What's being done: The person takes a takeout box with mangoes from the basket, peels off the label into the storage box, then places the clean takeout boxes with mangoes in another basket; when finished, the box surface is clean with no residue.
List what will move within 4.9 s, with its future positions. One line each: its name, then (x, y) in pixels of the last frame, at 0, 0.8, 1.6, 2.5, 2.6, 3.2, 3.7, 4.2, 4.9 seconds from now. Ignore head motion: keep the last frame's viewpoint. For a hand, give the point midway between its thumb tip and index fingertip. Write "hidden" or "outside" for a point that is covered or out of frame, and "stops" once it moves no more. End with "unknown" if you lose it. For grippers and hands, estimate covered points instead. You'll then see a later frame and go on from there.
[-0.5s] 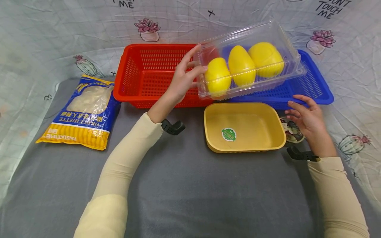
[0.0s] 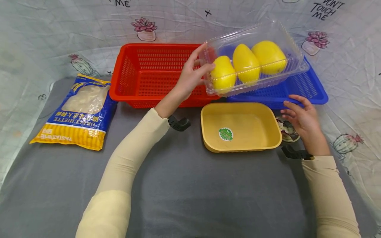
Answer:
clear plastic takeout box with three yellow mangoes: (254, 59) (265, 60) (268, 64) (268, 72) (268, 72) (266, 77) (268, 77) (268, 78) (265, 78)
left hand: (209, 53) (226, 52) (237, 51) (247, 58) (247, 58) (250, 62) (250, 66) stops

